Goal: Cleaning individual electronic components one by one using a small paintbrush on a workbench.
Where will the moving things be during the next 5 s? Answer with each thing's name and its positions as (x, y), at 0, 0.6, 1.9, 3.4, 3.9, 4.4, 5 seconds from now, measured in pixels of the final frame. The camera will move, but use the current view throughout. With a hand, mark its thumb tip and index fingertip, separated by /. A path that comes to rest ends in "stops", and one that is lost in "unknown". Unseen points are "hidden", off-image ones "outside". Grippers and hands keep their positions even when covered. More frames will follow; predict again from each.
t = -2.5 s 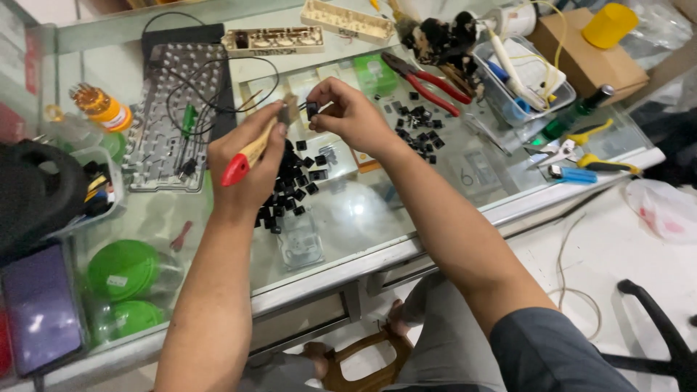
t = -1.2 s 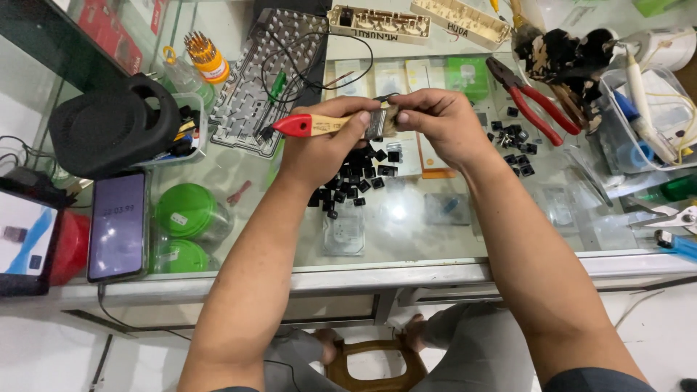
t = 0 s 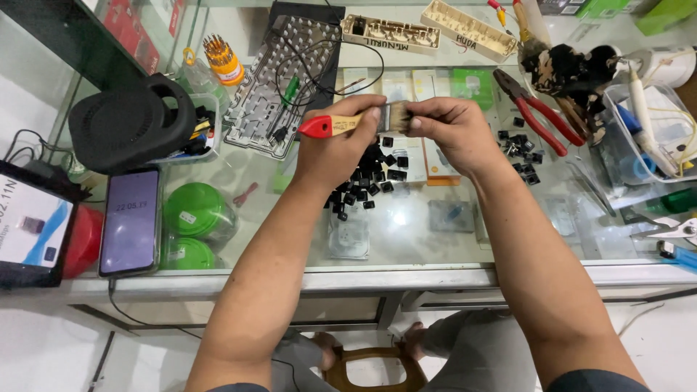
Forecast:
wooden paintbrush with red tip: (351, 123) (354, 130) (382, 140) (360, 128) (364, 132) (357, 133) (351, 130)
black keycap: hidden hidden hidden (487, 108) (407, 117) (412, 118) (412, 122)
left hand: (374, 112)/(383, 101) (381, 115)/(391, 104) (403, 133)/(408, 122) (380, 114)/(387, 97) (385, 116)/(399, 105) (388, 120)/(399, 111) (387, 122)/(398, 112)
right hand: (411, 123)/(408, 108) (420, 109)/(413, 96) (453, 81)/(391, 107) (491, 112)/(485, 109) (409, 121)/(400, 105) (414, 119)/(409, 96) (416, 123)/(418, 73)

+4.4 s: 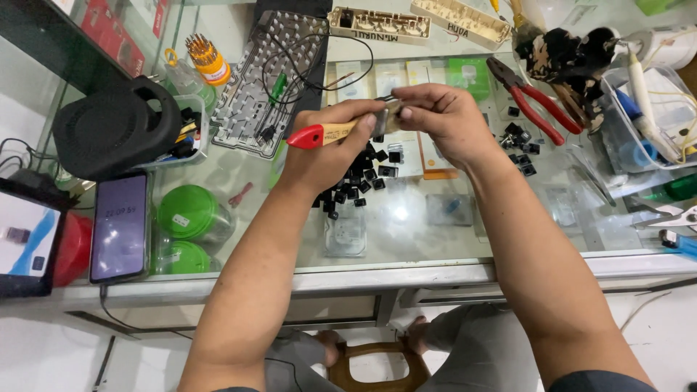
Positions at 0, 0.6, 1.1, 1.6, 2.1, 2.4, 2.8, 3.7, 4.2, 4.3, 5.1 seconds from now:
right hand: (401, 113)/(397, 90) (403, 118)/(405, 66) (402, 118)/(408, 62) (402, 119)/(406, 64) (401, 120)/(404, 66) (402, 119)/(405, 63) (401, 119)/(399, 67) (401, 107)/(393, 97) (405, 107)/(397, 97) (403, 108)/(395, 101) (407, 103)/(404, 96)

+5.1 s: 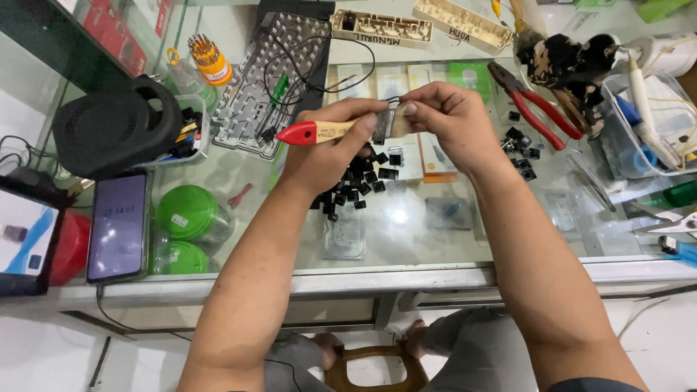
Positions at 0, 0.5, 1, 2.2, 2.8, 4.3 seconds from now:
black keycap: (402, 107) (404, 108) (401, 110) (392, 143) stops
black keycap: hidden hidden hidden hidden (468, 91) (403, 107)
right hand: (408, 105)/(405, 98) (408, 103)/(410, 100) (405, 107)/(404, 105) (481, 126)/(489, 108) (471, 94)/(464, 85) (404, 107)/(396, 90)

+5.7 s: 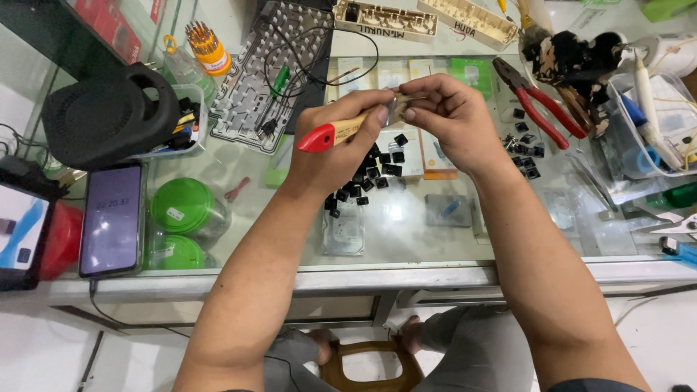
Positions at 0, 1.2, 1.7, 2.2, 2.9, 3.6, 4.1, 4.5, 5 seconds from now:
wooden paintbrush with red tip: (350, 126) (345, 127) (346, 126) (352, 127) (356, 132) (337, 115) (334, 115) (340, 116) (346, 118)
left hand: (383, 111)/(391, 96) (382, 105)/(394, 96) (377, 103)/(388, 95) (378, 116)/(388, 112) (389, 117)/(396, 101) (364, 98)/(369, 79) (360, 96)/(364, 81) (358, 103)/(368, 93) (364, 105)/(372, 96)
right hand: (406, 115)/(402, 92) (411, 111)/(407, 90) (414, 102)/(406, 85) (417, 95)/(413, 86) (414, 96)/(405, 87) (409, 103)/(403, 98) (443, 92)/(435, 91) (522, 80)/(511, 78) (476, 169)/(494, 128)

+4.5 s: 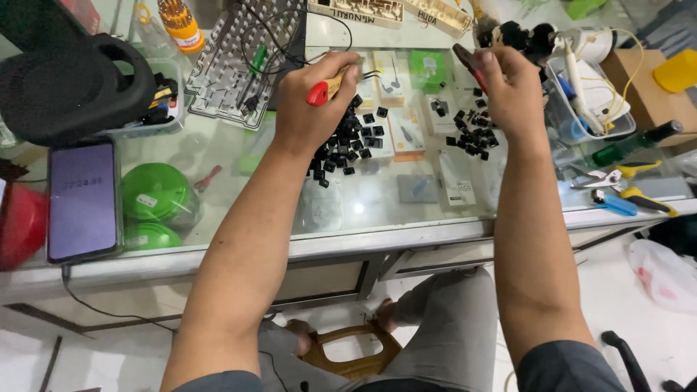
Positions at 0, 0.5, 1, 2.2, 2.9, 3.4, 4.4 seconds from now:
wooden paintbrush with red tip: (333, 84) (339, 85) (336, 84) (341, 88) (346, 91) stops
black keycap: hidden hidden hidden (418, 81) (393, 80) (389, 75) (388, 77)
left hand: (351, 70)/(358, 62) (357, 71)/(363, 64) (356, 71)/(361, 63) (366, 78)/(370, 69) (378, 78)/(382, 66) (372, 75)/(377, 60) (376, 78)/(379, 66)
right hand: (486, 54)/(476, 55) (449, 139)/(460, 103) (499, 115)/(493, 115) (421, 82)/(417, 78) (392, 81)/(393, 75) (391, 80)/(383, 71) (390, 82)/(388, 68)

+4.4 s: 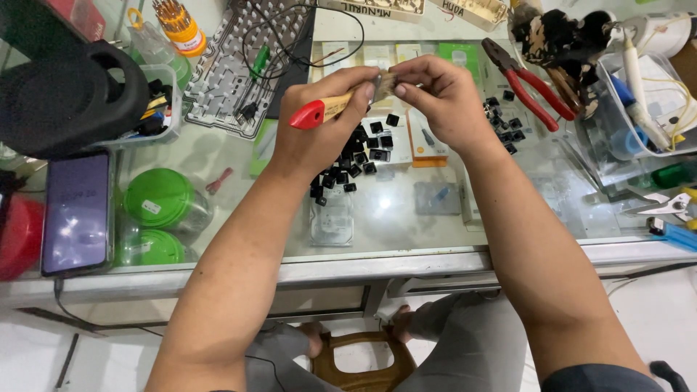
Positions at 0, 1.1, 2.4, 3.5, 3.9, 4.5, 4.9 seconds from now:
right hand: (395, 89)/(392, 73) (396, 87)/(390, 78) (395, 91)/(391, 79) (397, 93)/(398, 65) stops

